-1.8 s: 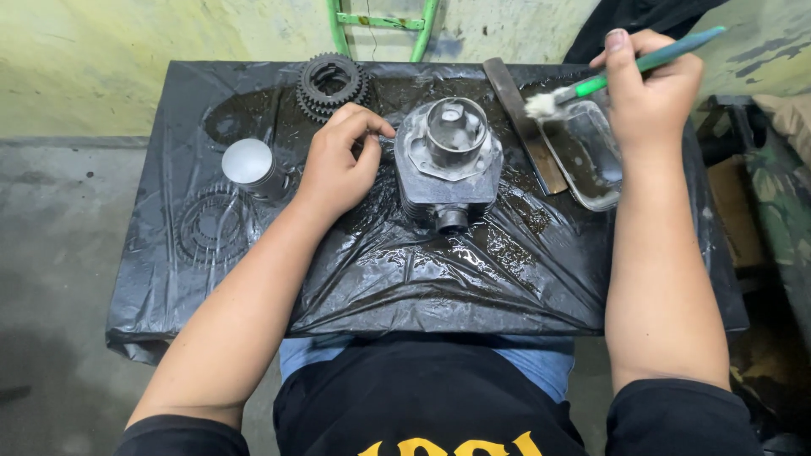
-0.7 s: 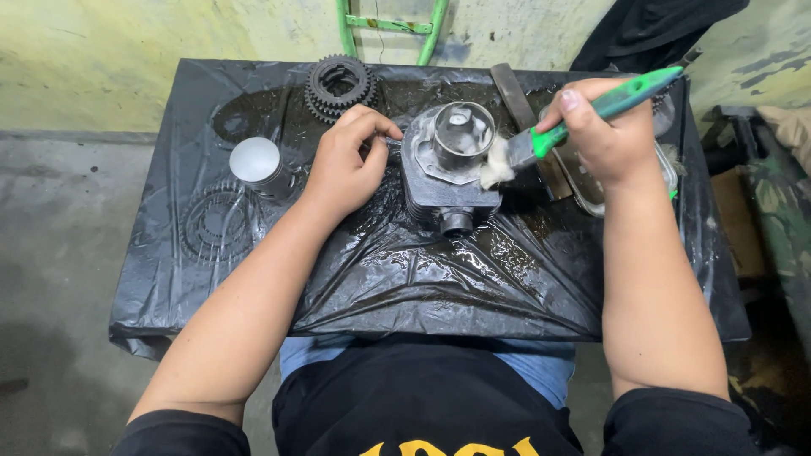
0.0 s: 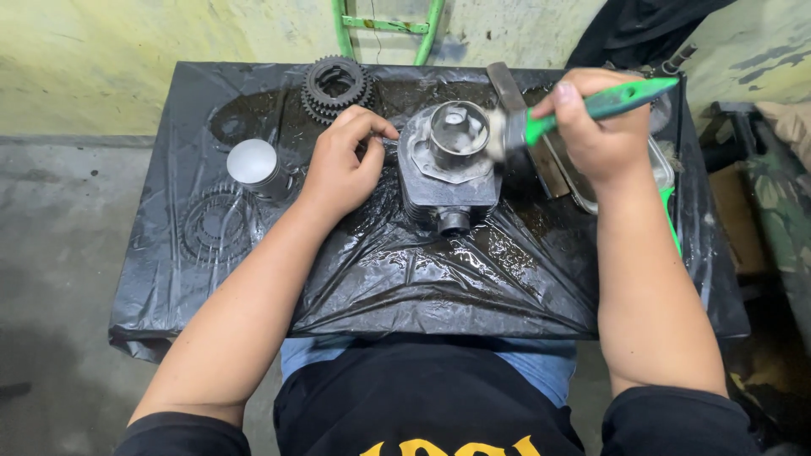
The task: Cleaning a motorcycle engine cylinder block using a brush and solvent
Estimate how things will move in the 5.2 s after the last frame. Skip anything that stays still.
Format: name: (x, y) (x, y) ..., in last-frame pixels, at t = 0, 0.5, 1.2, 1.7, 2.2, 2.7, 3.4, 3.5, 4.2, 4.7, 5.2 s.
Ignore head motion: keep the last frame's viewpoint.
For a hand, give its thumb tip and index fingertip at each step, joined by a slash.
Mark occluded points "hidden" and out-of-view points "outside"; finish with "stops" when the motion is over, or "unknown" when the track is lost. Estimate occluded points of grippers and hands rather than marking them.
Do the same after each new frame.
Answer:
green and dark-handled paintbrush with white bristles: (570, 114) (569, 128) (569, 110) (567, 113) (571, 93) (571, 109) (506, 172) (528, 164) (538, 155) (530, 159) (507, 173)
right hand: (556, 87)/(537, 117) (554, 95)/(535, 127) (561, 79)/(535, 111) (561, 80)/(535, 113) (579, 56)/(543, 89) (568, 77)/(537, 105) (488, 145)/(485, 175) (512, 132)/(511, 168) (527, 117)/(564, 161) (513, 125)/(533, 167) (482, 147)/(491, 179)

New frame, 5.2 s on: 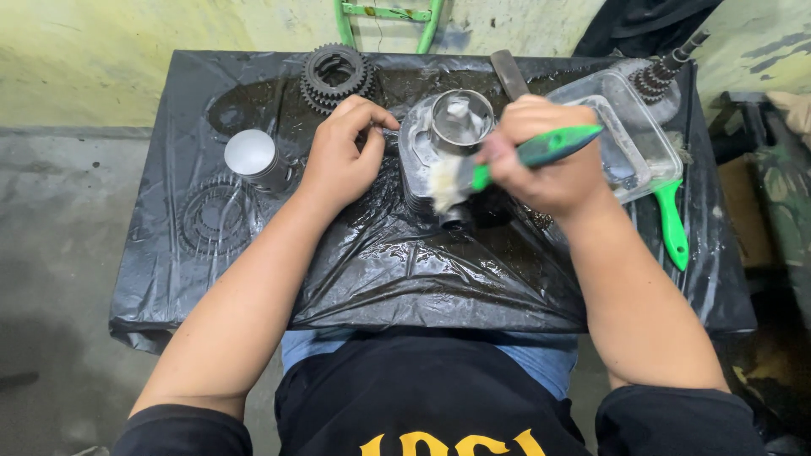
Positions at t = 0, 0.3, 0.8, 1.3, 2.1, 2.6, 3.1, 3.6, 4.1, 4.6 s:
green and dark-handled paintbrush with white bristles: (509, 163) (525, 155) (539, 144) (536, 150) (548, 133) (563, 104) (564, 102) (559, 106) (566, 90) (535, 99)
right hand: (483, 137)/(493, 170) (514, 119)/(526, 165) (528, 107)/(536, 158) (519, 113)/(538, 159) (534, 96)/(544, 147) (550, 72)/(534, 111) (551, 70)/(534, 109) (548, 72)/(530, 110) (552, 56)/(531, 91) (529, 76)/(513, 88)

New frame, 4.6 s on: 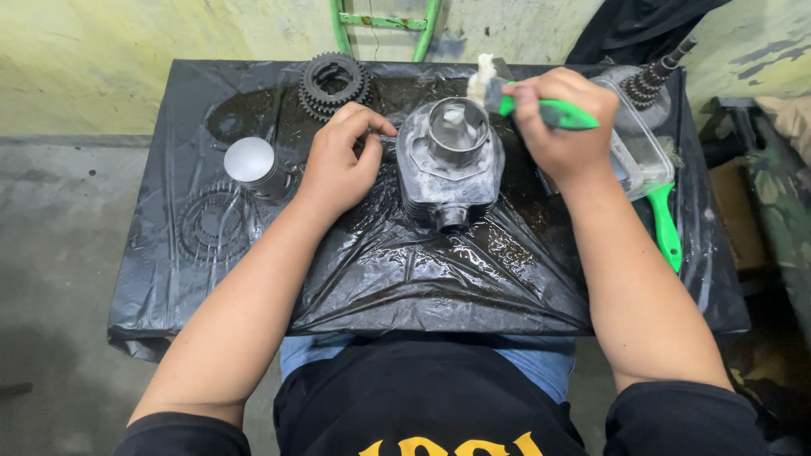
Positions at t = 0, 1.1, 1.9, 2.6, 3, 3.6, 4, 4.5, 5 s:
green and dark-handled paintbrush with white bristles: (528, 106) (576, 90) (563, 81) (569, 89) (572, 95) (573, 93) (573, 89) (566, 102) (569, 110)
right hand: (522, 84)/(507, 95) (589, 44)/(544, 92) (567, 49)/(533, 75) (573, 51)/(535, 89) (580, 54)/(538, 96) (577, 53)/(536, 95) (578, 52)/(538, 90) (576, 55)/(540, 103) (572, 76)/(535, 108)

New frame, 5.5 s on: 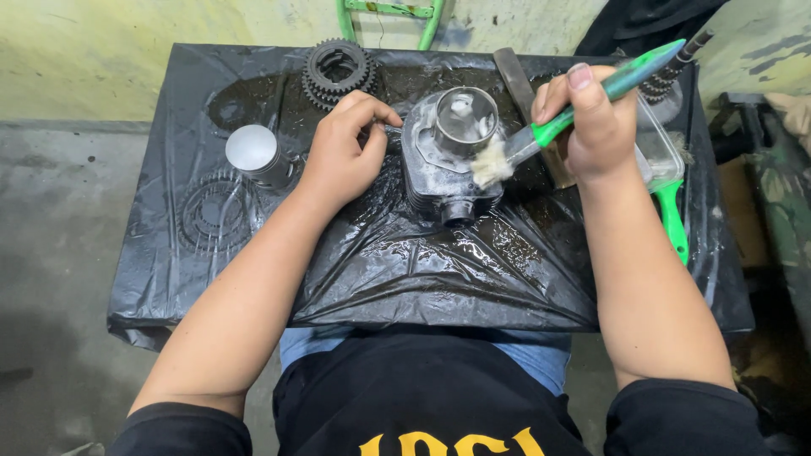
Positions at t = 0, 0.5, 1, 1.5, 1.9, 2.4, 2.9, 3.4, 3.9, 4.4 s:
green and dark-handled paintbrush with white bristles: (573, 115) (588, 97) (556, 119) (589, 80) (575, 84) (591, 75) (575, 85) stops
right hand: (572, 74)/(546, 118) (596, 48)/(556, 96) (546, 93)/(538, 101) (597, 42)/(564, 68) (586, 41)/(545, 80) (636, 25)/(573, 64) (591, 36)/(545, 77) (610, 26)/(552, 72) (603, 28)/(549, 73) (594, 27)/(546, 75)

